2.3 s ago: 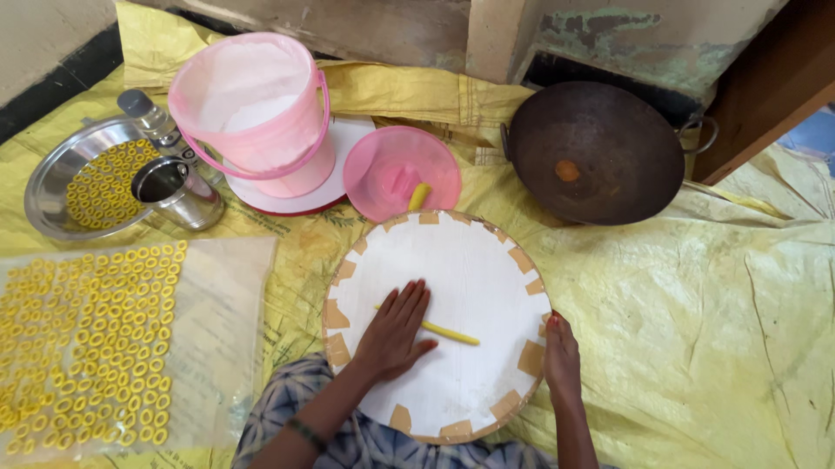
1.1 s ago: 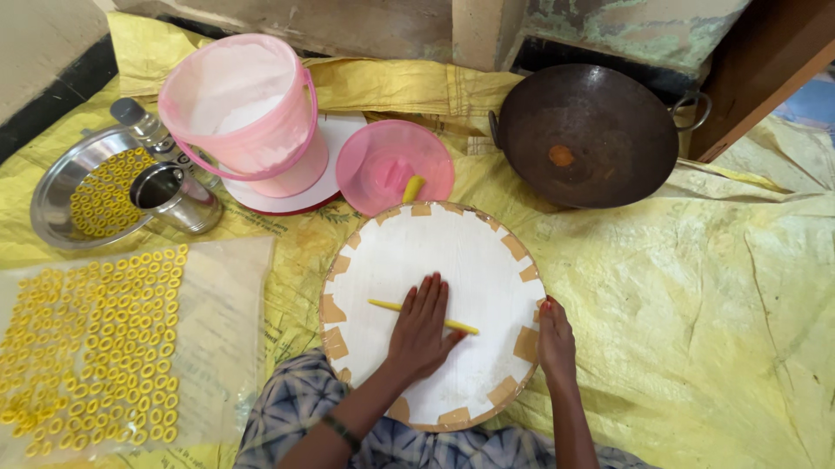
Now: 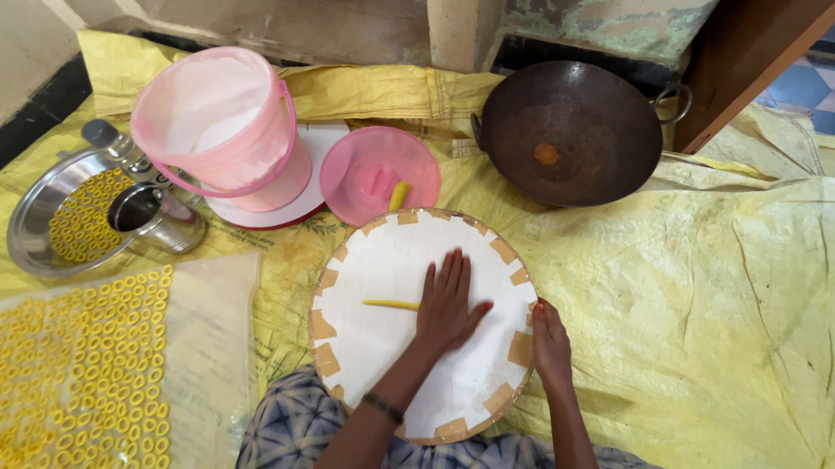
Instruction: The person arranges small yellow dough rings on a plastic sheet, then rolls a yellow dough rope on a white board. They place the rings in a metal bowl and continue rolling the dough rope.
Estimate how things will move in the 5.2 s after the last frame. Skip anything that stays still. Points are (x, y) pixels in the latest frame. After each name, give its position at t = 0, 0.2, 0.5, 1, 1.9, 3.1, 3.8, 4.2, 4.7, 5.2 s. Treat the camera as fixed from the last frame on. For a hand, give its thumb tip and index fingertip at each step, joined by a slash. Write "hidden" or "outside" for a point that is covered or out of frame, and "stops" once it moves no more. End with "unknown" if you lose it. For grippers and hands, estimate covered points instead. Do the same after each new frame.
long yellow dough rope: (416, 306) (427, 281) (421, 309) (426, 309) (423, 336) (440, 295) (428, 335) (446, 286) (437, 331) (449, 291)
left hand: (491, 303)/(463, 258) (497, 244)/(466, 205) (495, 317)/(474, 267) (508, 313)/(484, 264) (500, 367)/(480, 313) (534, 276)/(515, 233) (490, 383)/(474, 326) (523, 265)/(497, 222) (470, 365)/(450, 310) (495, 278)/(469, 234)

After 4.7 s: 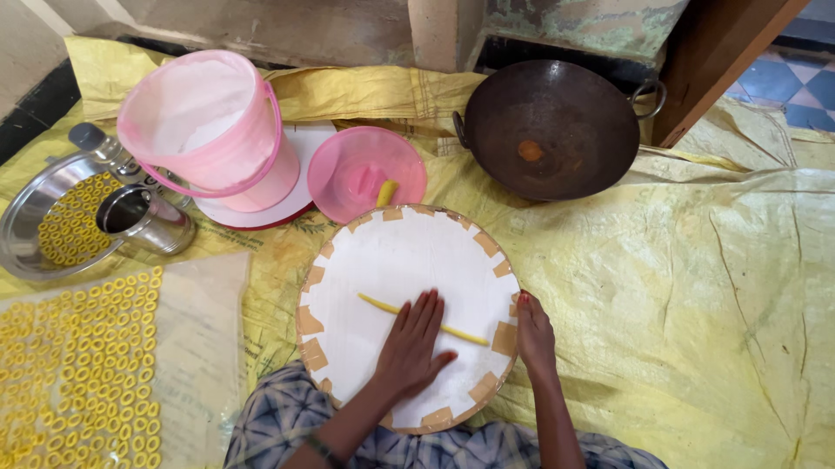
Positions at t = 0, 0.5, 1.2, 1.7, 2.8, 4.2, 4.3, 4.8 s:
long yellow dough rope: (424, 320) (436, 282) (420, 334) (438, 279) (426, 303) (408, 324) (416, 309) (410, 326)
left hand: (456, 354)/(437, 300) (481, 268)/(455, 226) (430, 373)/(412, 317) (454, 240)/(428, 203) (427, 292)/(403, 248) (447, 326)/(428, 277) (459, 291)/(436, 246) (450, 329)/(434, 278)

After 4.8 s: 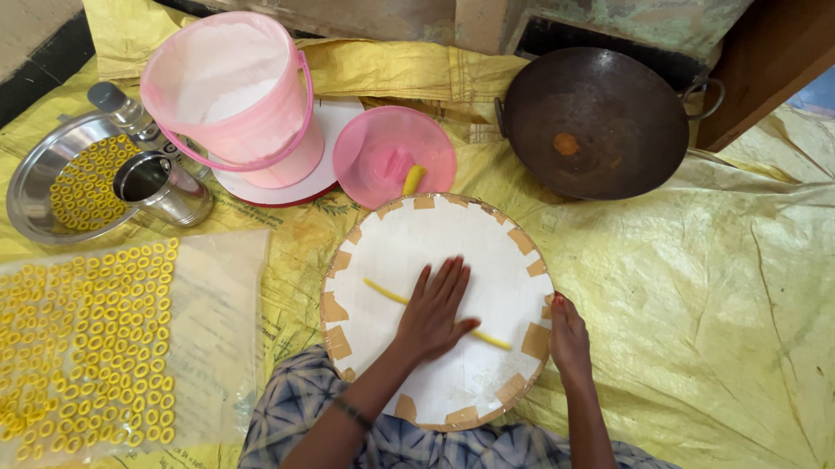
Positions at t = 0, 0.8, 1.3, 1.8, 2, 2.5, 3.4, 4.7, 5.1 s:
long yellow dough rope: (437, 315) (448, 285) (445, 297) (457, 283) (447, 313) (463, 276) (459, 292) (450, 334) (450, 334)
left hand: (479, 321)/(463, 268) (513, 286)/(494, 236) (511, 309)/(491, 259) (538, 302)/(518, 250) (521, 384)/(510, 323) (552, 274)/(530, 226) (554, 306)/(541, 258) (403, 391)/(384, 341) (335, 458)/(327, 416)
right hand: (559, 299)/(553, 295) (559, 299)/(554, 295) (557, 298)/(553, 295) (560, 298)/(548, 295) (563, 299)/(545, 296) (568, 296)/(547, 294) (573, 298)/(547, 296) (569, 298)/(558, 297) (574, 317)/(572, 312)

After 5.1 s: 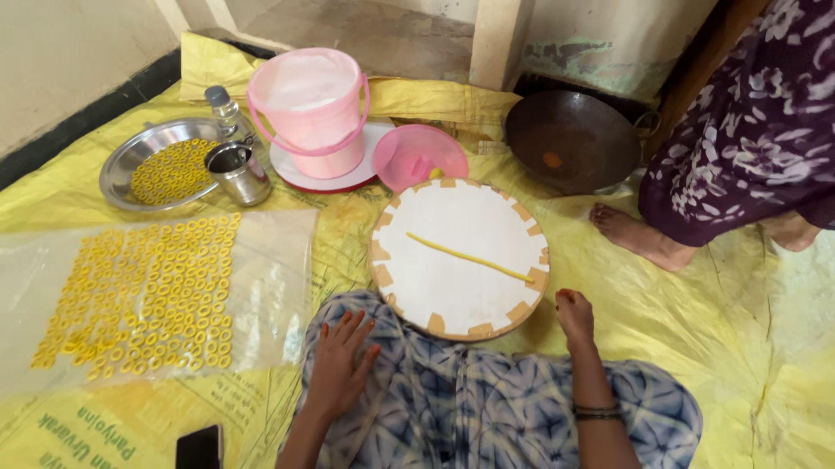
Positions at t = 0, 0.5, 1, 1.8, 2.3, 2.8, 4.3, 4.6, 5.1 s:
long yellow dough rope: (470, 258) (466, 275) (462, 263) (463, 261) (464, 266) (461, 270) (435, 248) (435, 252) (443, 233)
left hand: (376, 347)/(371, 320) (426, 359)/(424, 328) (488, 383)/(481, 390) (409, 261)/(409, 239) (420, 260)/(421, 256) (421, 263)/(422, 261) (516, 257)/(496, 224) (508, 295)/(490, 257) (524, 225)/(504, 197)
right hand: (558, 291)/(557, 292) (528, 269)/(531, 258) (499, 278)/(504, 268) (509, 301)/(515, 280) (510, 299)/(512, 292) (508, 294)/(508, 291) (545, 258)/(542, 263) (533, 252)/(527, 259) (536, 248)/(531, 256)

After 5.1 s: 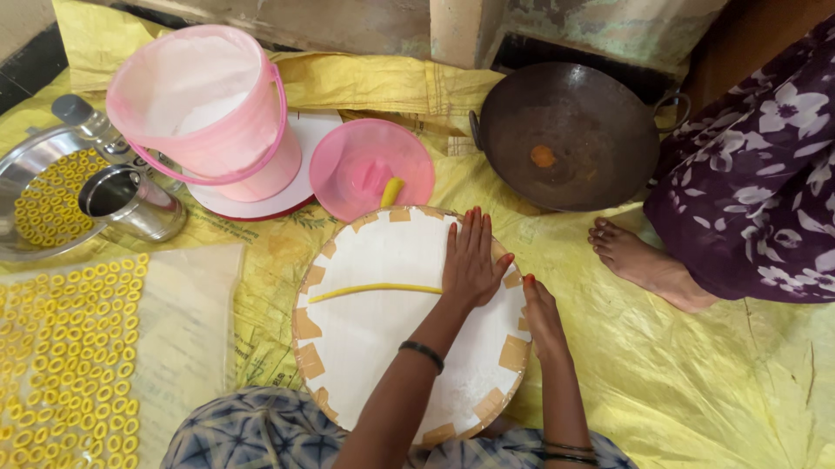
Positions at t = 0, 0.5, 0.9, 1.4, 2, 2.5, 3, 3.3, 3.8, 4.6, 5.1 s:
long yellow dough rope: (402, 287) (395, 322) (406, 287) (404, 317) (409, 280) (400, 331) (407, 280) (408, 297) (408, 300) (410, 335) (417, 288)
left hand: (512, 255)/(484, 215) (508, 351)/(487, 299) (524, 255)/(498, 214) (511, 357)/(488, 303) (513, 243)/(486, 203) (497, 378)/(471, 319) (501, 255)/(472, 213) (467, 302)/(439, 255) (465, 315)/(448, 267) (429, 380)/(411, 325) (425, 253)/(400, 212)

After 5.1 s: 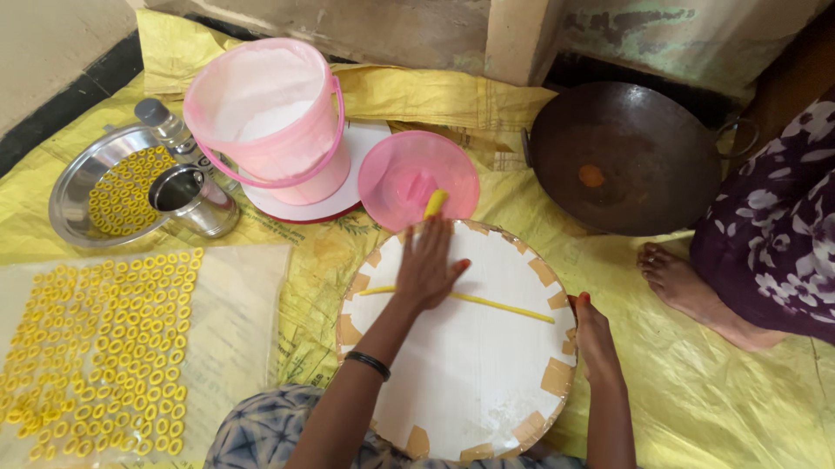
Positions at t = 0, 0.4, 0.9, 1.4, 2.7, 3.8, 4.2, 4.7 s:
long yellow dough rope: (458, 296) (449, 337) (456, 313) (457, 313) (456, 351) (457, 350) (462, 317) (462, 339)
left hand: (467, 261)/(445, 218) (444, 362)/(425, 309) (438, 295)/(415, 254) (443, 313)/(423, 268) (432, 365)/(413, 313) (441, 352)/(419, 299) (483, 284)/(456, 242) (486, 336)/(470, 285)
right hand: (584, 295)/(562, 301) (629, 289)/(591, 271) (604, 291)/(572, 291) (599, 286)/(567, 289) (608, 290)/(575, 292) (616, 291)/(579, 293) stops

